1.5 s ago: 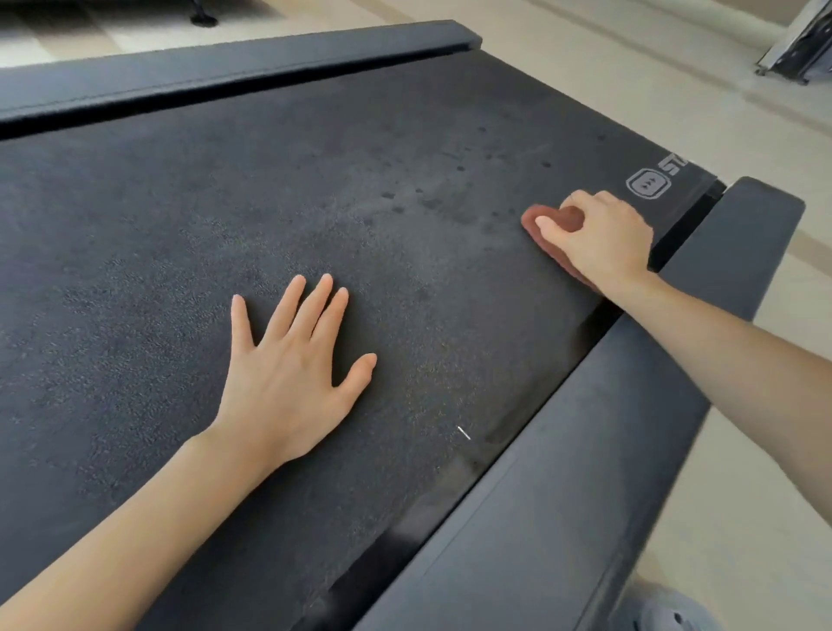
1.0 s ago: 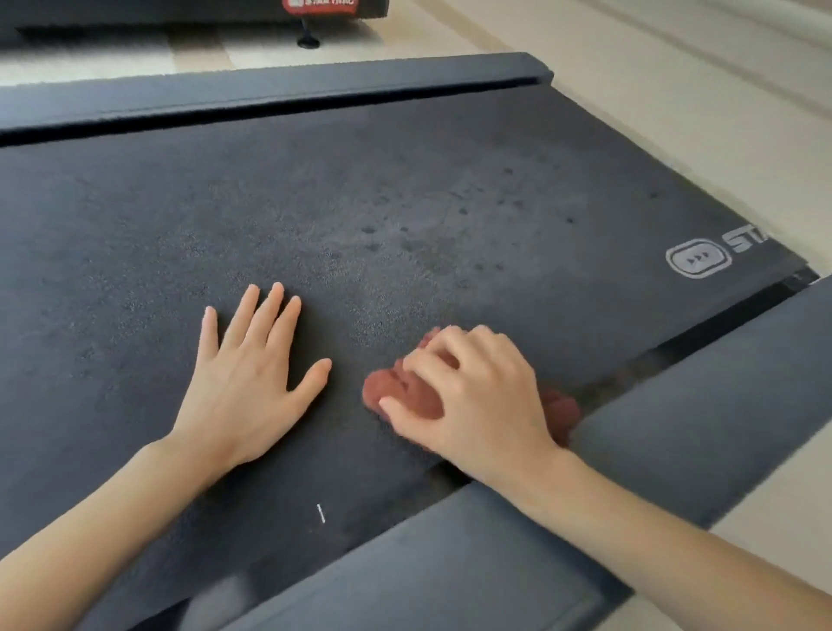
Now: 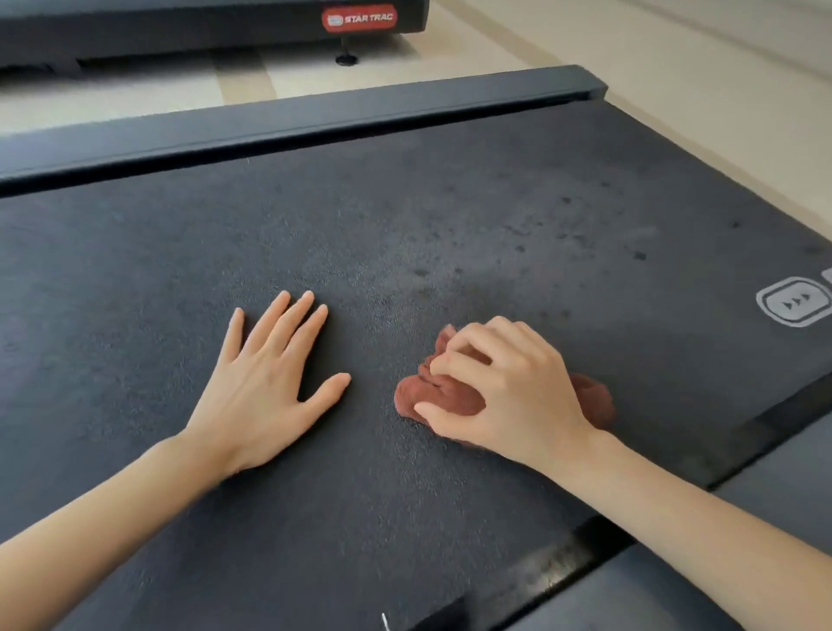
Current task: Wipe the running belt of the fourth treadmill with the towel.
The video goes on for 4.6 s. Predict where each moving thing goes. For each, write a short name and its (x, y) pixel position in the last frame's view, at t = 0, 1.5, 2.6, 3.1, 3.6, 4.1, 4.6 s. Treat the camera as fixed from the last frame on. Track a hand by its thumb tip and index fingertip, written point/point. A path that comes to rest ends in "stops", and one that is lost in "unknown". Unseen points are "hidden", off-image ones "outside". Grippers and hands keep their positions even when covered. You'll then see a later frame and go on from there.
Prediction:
reddish-brown towel: (474, 397) (571, 323) (528, 232) (643, 319) (643, 296) (676, 250) (725, 331)
left hand: (345, 372)/(324, 302) (478, 328)/(445, 264) (482, 305)/(448, 255) (555, 302)/(513, 251) (579, 302)/(542, 252) (608, 316)/(574, 275) (639, 299)/(607, 247)
right hand: (420, 396)/(438, 377) (526, 301)/(548, 295) (492, 217)/(507, 215) (601, 306)/(611, 301) (606, 275)/(621, 272) (650, 224)/(663, 228) (695, 306)/(708, 307)

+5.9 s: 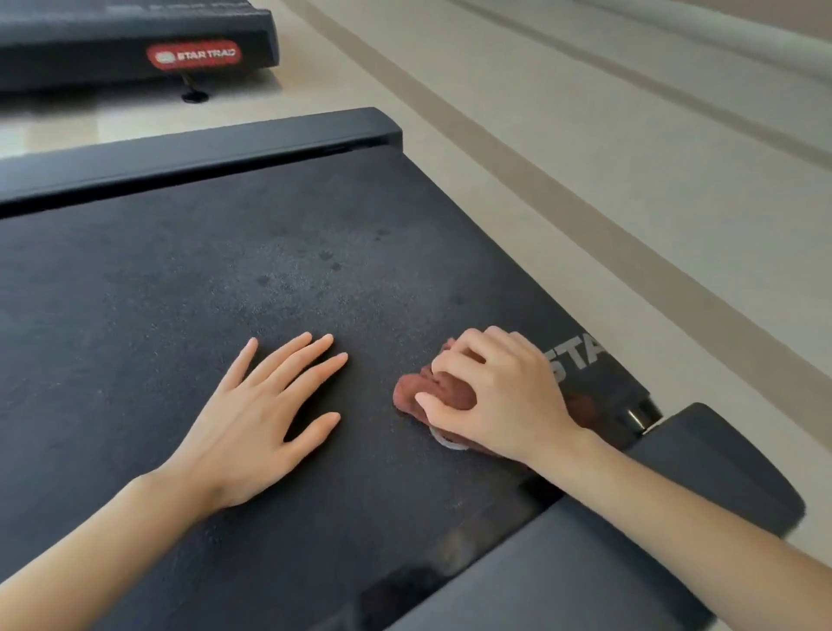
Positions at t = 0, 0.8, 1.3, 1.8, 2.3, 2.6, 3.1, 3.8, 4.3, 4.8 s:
reddish-brown towel: (468, 397) (410, 349) (375, 210) (282, 380) (279, 217) (274, 288) (302, 257) (428, 444) (498, 278) (492, 449)
left hand: (339, 410)/(348, 350) (249, 371)/(270, 319) (255, 372)/(270, 329) (152, 350)/(134, 292) (148, 350)/(138, 297) (151, 354)/(142, 299) (200, 331)/(187, 280) (241, 338)/(236, 290) (362, 370)/(356, 314) (372, 376)/(369, 317)
right hand: (423, 393)/(441, 377) (360, 341)/(385, 329) (336, 194)/(361, 191) (228, 372)/(260, 358) (237, 198)/(263, 195) (227, 270)/(257, 267) (258, 239)/(286, 235) (380, 430)/(407, 411) (463, 256)/(483, 256) (444, 417)/(479, 410)

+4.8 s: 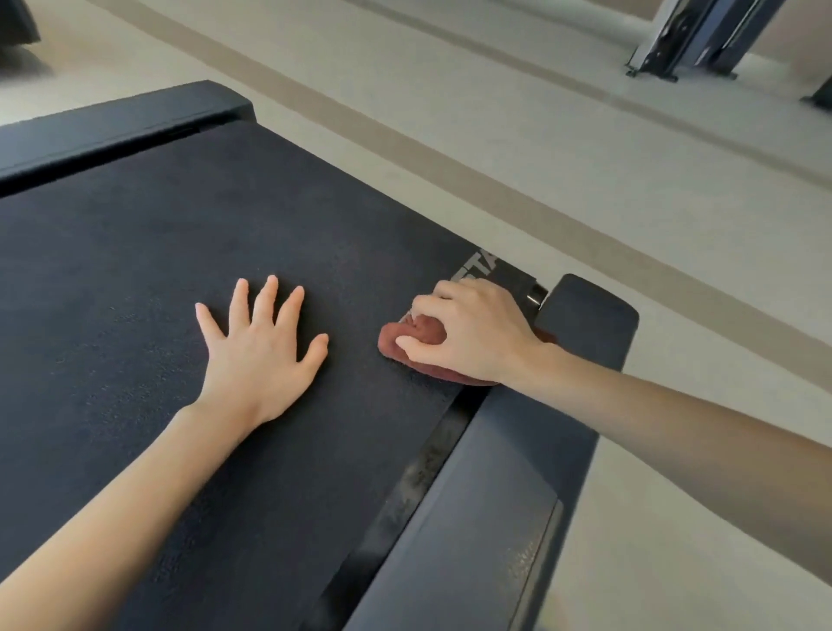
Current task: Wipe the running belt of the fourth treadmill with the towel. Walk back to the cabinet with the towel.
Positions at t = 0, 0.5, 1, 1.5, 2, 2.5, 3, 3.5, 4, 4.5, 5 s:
reddish-brown towel: (442, 349) (649, 349) (768, 345) outside outside outside hidden hidden hidden hidden hidden
left hand: (321, 332)/(295, 285) (534, 361)/(515, 309) (671, 353)/(643, 299) (714, 328)/(696, 282) outside outside unknown
right hand: (398, 338)/(421, 326) (610, 320)/(628, 323) (734, 313)/(741, 314) outside outside outside unknown

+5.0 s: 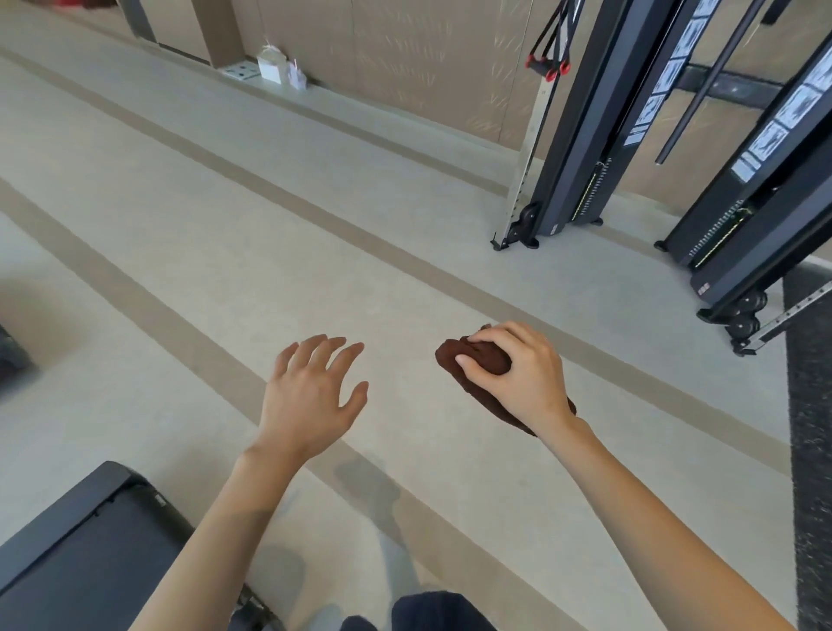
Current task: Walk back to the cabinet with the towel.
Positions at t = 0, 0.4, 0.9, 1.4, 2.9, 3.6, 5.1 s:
reddish-brown towel: (491, 375) (459, 300) (395, 176) (381, 138) (298, 32) (271, 5) outside
left hand: (361, 381)/(352, 358) (356, 316)/(346, 305) (310, 179)/(305, 177) (313, 130)/(307, 134) (254, 37)/(252, 37) (234, 3)/(232, 9) outside
right hand: (460, 356)/(471, 344) (431, 289)/(441, 280) (374, 166)/(382, 161) (365, 134)/(371, 128) (287, 28)/(291, 28) (261, 1)/(265, 1) outside

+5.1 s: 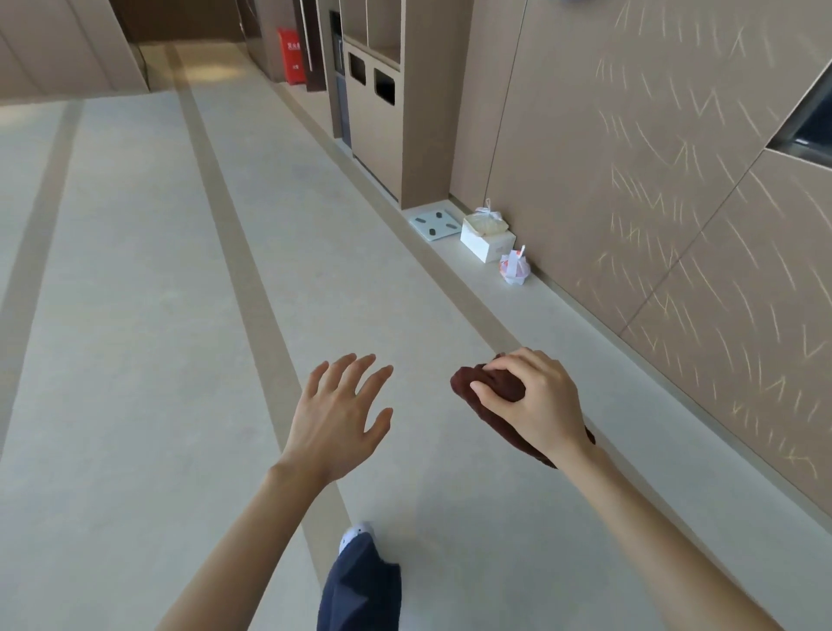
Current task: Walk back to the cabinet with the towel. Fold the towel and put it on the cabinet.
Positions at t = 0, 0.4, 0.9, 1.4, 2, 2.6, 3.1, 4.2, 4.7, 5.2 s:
reddish-brown towel: (507, 403) (426, 255) (381, 204) (387, 125) (361, 77) (364, 67) (373, 48) (366, 40) (383, 34) (388, 48)
left hand: (388, 408)/(382, 379) (347, 269)/(348, 246) (318, 201)/(318, 194) (341, 129)/(341, 123) (326, 84)/(328, 80) (336, 70)/(338, 68) (349, 54)/(350, 52) (350, 41)/(354, 38) (366, 37)/(371, 34) (374, 42)/(381, 40)
right hand: (476, 384)/(489, 378) (405, 242)/(416, 240) (365, 197)/(373, 197) (373, 119)/(380, 119) (351, 70)/(357, 72) (355, 62)/(360, 64) (366, 43)/(370, 45) (361, 37)/(365, 38) (379, 30)/(382, 32) (384, 44)/(389, 46)

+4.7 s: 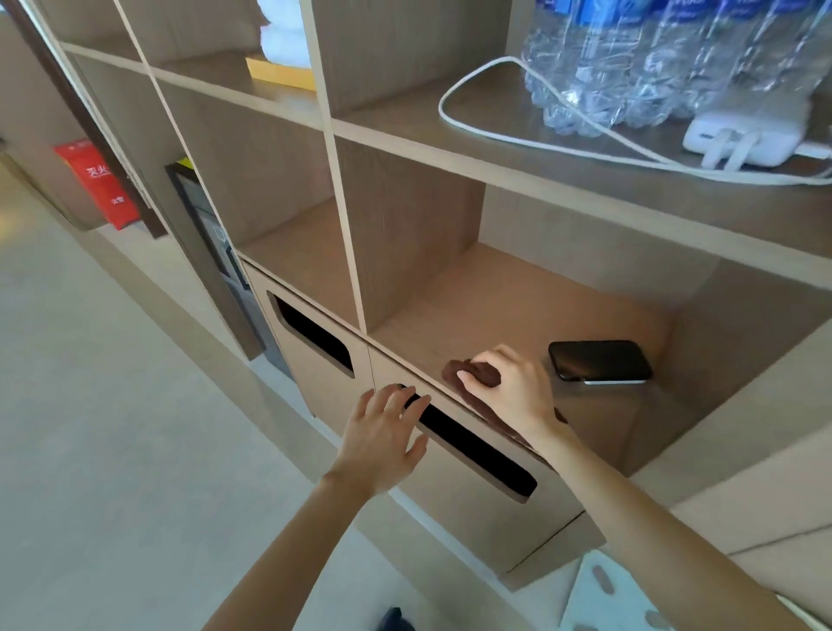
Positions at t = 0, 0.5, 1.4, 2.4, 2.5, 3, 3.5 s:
reddish-brown towel: (489, 388) (465, 362) (467, 356) (445, 350) (446, 354) (461, 346) (459, 347)
left hand: (427, 431)/(429, 391) (413, 364)/(425, 338) (436, 377)/(450, 351) (432, 316)/(439, 317) (436, 313)/(439, 315) (428, 373)/(452, 346) (430, 381)/(444, 353)
right hand: (462, 372)/(475, 370) (440, 349)/(453, 343) (475, 376)/(471, 366) (477, 358)/(481, 351) (481, 351)/(481, 343) (481, 373)/(501, 349) (455, 372)/(474, 374)

